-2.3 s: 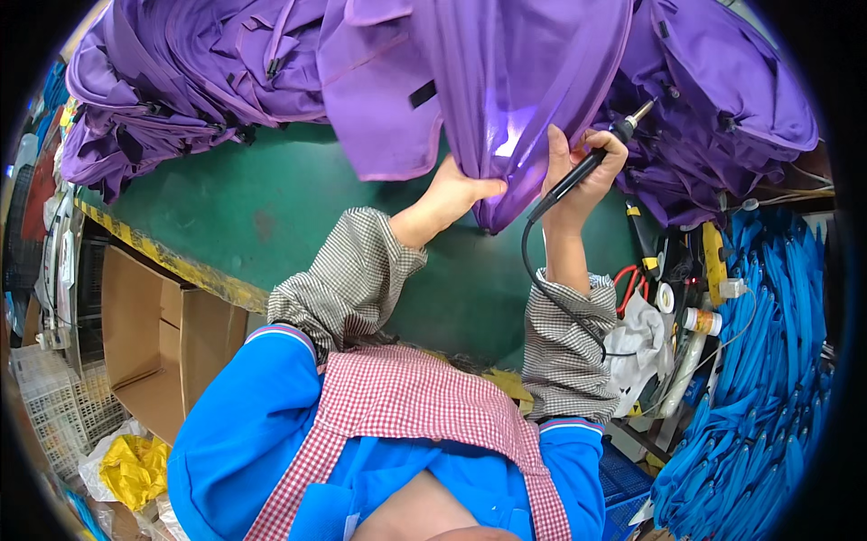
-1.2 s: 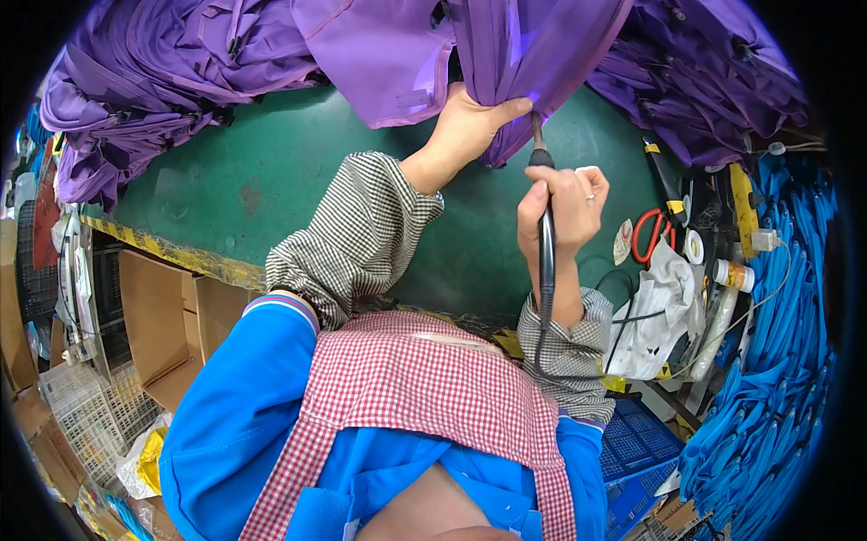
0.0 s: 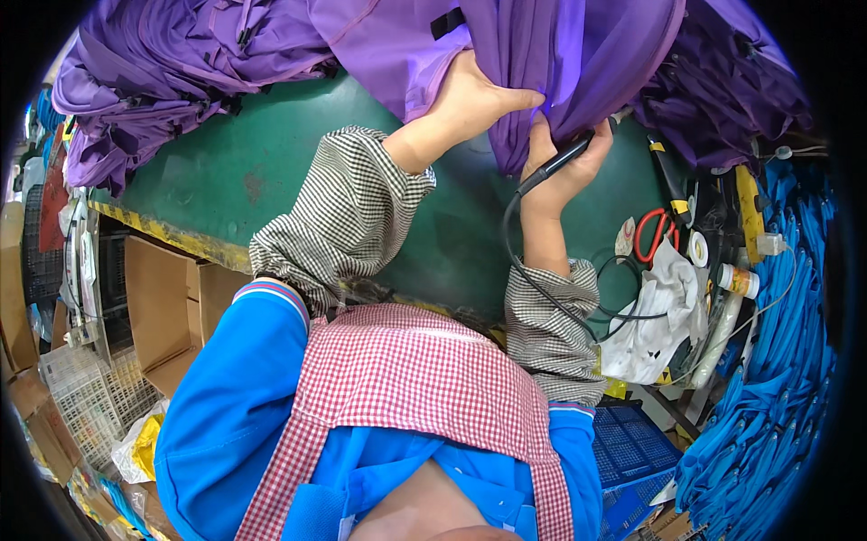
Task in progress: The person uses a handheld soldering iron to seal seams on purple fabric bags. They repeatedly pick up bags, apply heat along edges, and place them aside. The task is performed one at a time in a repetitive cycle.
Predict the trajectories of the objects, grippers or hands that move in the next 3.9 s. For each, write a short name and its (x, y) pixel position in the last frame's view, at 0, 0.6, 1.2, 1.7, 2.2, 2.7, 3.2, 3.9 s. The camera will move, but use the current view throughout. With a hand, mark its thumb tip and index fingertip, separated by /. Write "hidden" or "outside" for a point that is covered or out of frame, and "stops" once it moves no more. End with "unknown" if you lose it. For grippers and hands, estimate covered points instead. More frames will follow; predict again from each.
black soldering iron: (566, 157) (557, 206) (703, 113) hidden (599, 24) (561, 1) (521, 209) (641, 135)
purple fabric bag: (522, 54) (551, 57) hidden outside outside (526, 21) (535, 47) (516, 36)
left hand: (545, 102)/(537, 67) (558, 106)/(554, 65) (428, 33)/outside unknown
right hand: (542, 111)/(592, 104) (555, 208)/(547, 197) (647, 69)/(659, 75) unknown

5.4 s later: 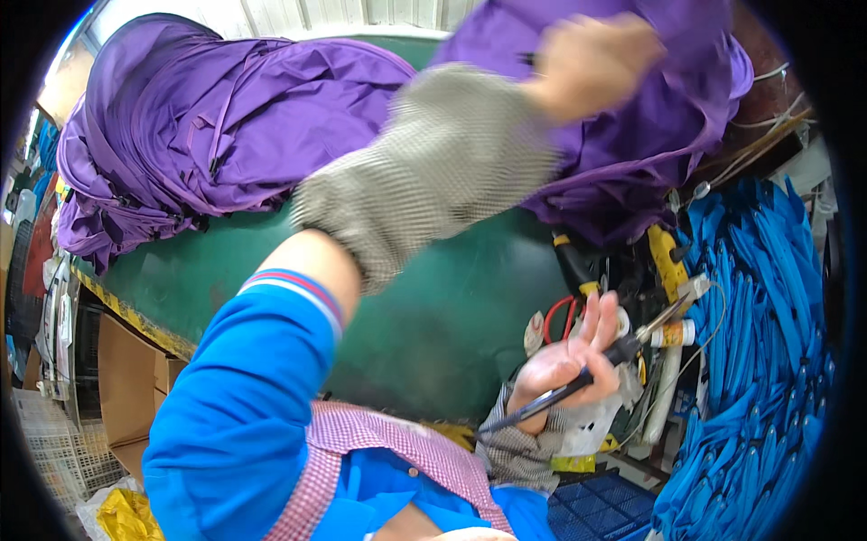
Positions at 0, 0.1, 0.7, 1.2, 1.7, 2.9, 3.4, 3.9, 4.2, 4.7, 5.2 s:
black soldering iron: (596, 368) (590, 367) (547, 340) (473, 295) (455, 187) (415, 352) (438, 361) (450, 300) (457, 296) (462, 289) (444, 362)
purple fabric bag: (610, 74) (594, 16) (555, 24) stops
purple fabric bag: (278, 122) (278, 122) (261, 119) (198, 129) (272, 188) (323, 254) (327, 249) (350, 250) (361, 251) (363, 261) (376, 266)
left hand: (651, 51)/(646, 54) (663, 66)/(663, 66) (228, 123)/(222, 119) (256, 91)/(282, 100) (409, 241)/(411, 223) (417, 247)/(410, 228) (420, 246)/(414, 229) (412, 245)/(410, 215) (428, 251)/(425, 220) (430, 246)/(426, 218) (443, 248)/(443, 228)
right hand: (574, 362)/(590, 349) (579, 357)/(589, 351) (537, 318)/(542, 314) (454, 273)/(462, 269) (408, 169)/(431, 174) (411, 346)/(413, 342) (423, 346)/(433, 333) (430, 261)/(469, 251) (438, 252)/(476, 247) (435, 252)/(474, 246) (441, 360)/(442, 347)

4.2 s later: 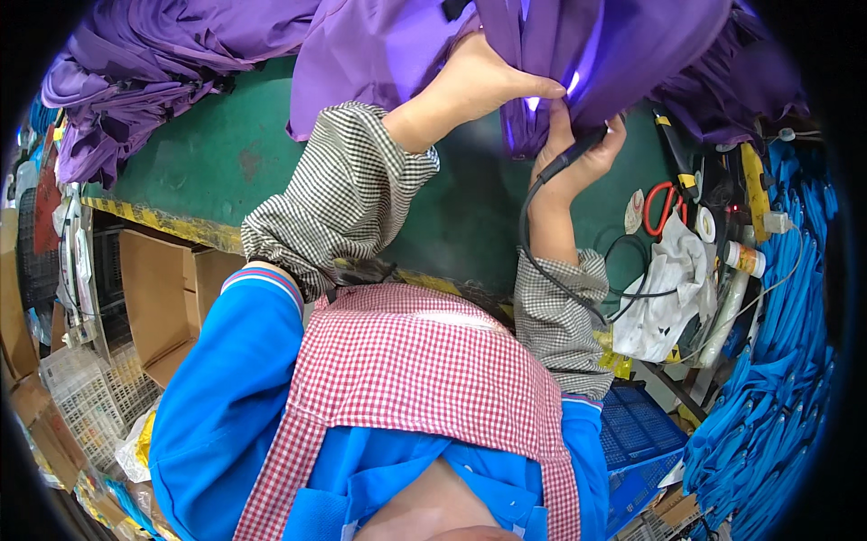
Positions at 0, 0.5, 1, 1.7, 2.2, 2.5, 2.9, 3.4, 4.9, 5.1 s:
black soldering iron: (576, 151) (583, 143) (579, 224) (698, 89) hidden outside outside (581, 194) (545, 175) (636, 199)
purple fabric bag: (522, 47) (534, 57) (557, 66) hidden outside hidden outside outside (604, 24) (626, 15)
left hand: (557, 88)/(547, 56) (559, 83)/(550, 53) (572, 89)/(567, 70) (497, 133)/(514, 96) unknown
right hand: (560, 95)/(600, 101) (557, 94)/(599, 98) (576, 222)/(577, 204) (654, 49)/(656, 51) unknown

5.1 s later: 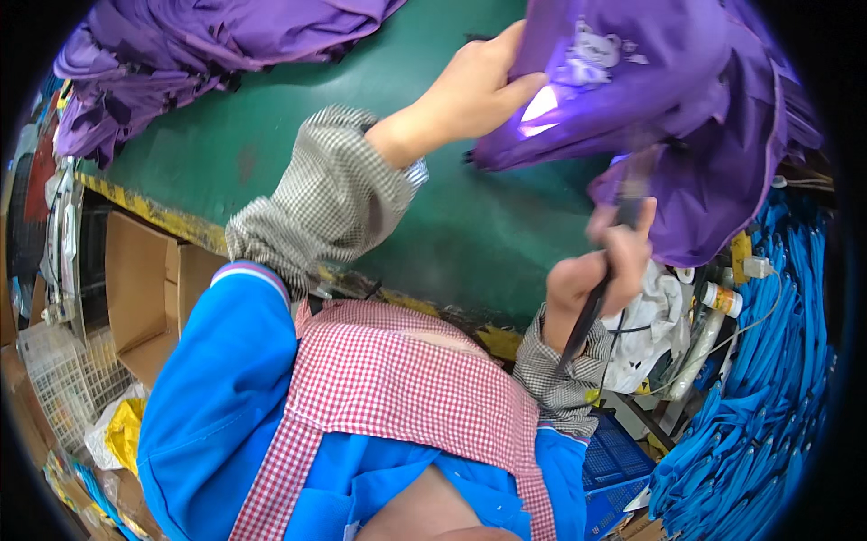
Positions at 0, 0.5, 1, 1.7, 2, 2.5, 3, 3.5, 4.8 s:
black soldering iron: (618, 243) (713, 312) (683, 293) (626, 205) (624, 206) (620, 96) (593, 7) (637, 51) (597, 64)
purple fabric bag: (278, 27) (278, 27) (278, 27) outside outside outside outside outside (470, 17)
right hand: (600, 228)/(611, 214) (698, 298)/(704, 295) (687, 275)/(683, 275) (612, 181)/(610, 176) (607, 189)/(615, 186) (561, 62)/(600, 67) outside outside/(626, 17) (536, 32)/(582, 37)

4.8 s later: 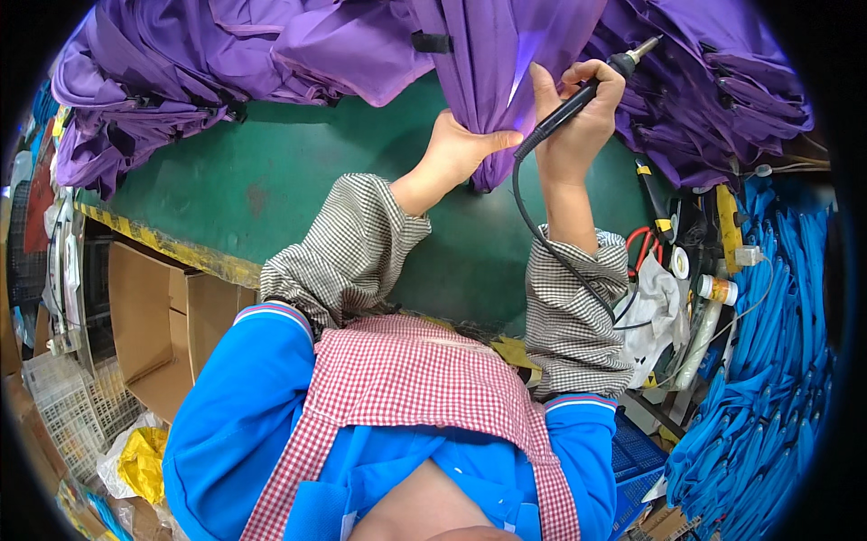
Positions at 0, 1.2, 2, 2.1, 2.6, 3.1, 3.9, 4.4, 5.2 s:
black soldering iron: (589, 92) (546, 218) (559, 185) (561, 181) (562, 252) (591, 253) hidden (606, 30) (546, 240)
purple fabric bag: (474, 54) (496, 86) (529, 88) (533, 90) (536, 92) (536, 75) (545, 57) (547, 54) (571, 85)
left hand: (522, 135)/(507, 105) (528, 131)/(518, 106) (533, 125)/(523, 83) (541, 129)/(531, 93) stops
right hand: (533, 64)/(575, 68) (539, 207)/(546, 212) (534, 143)/(572, 141) (534, 142)/(574, 141) (572, 262)/(574, 229) (581, 240)/(586, 214) unknown

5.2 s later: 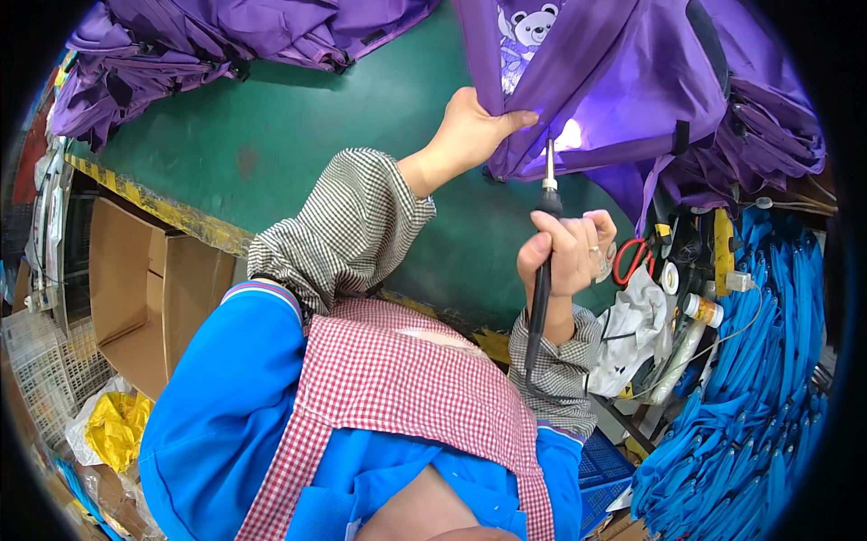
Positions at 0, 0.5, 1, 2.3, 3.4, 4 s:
black soldering iron: (547, 233) (642, 195) (632, 211) (679, 317) (646, 283) (634, 271)
purple fabric bag: (596, 81) (595, 83) (621, 78) hidden (752, 46) (752, 46)
purple fabric bag: (312, 27) (312, 27) (312, 27) (312, 27) (312, 27) outside
left hand: (535, 120)/(530, 102) (518, 107)/(492, 62) (551, 101)/(550, 82) unknown
right hand: (543, 224)/(541, 210) (591, 158)/(612, 147) (610, 239)/(632, 198) (664, 308)/(668, 310) (634, 260)/(639, 255) (626, 248)/(626, 245)

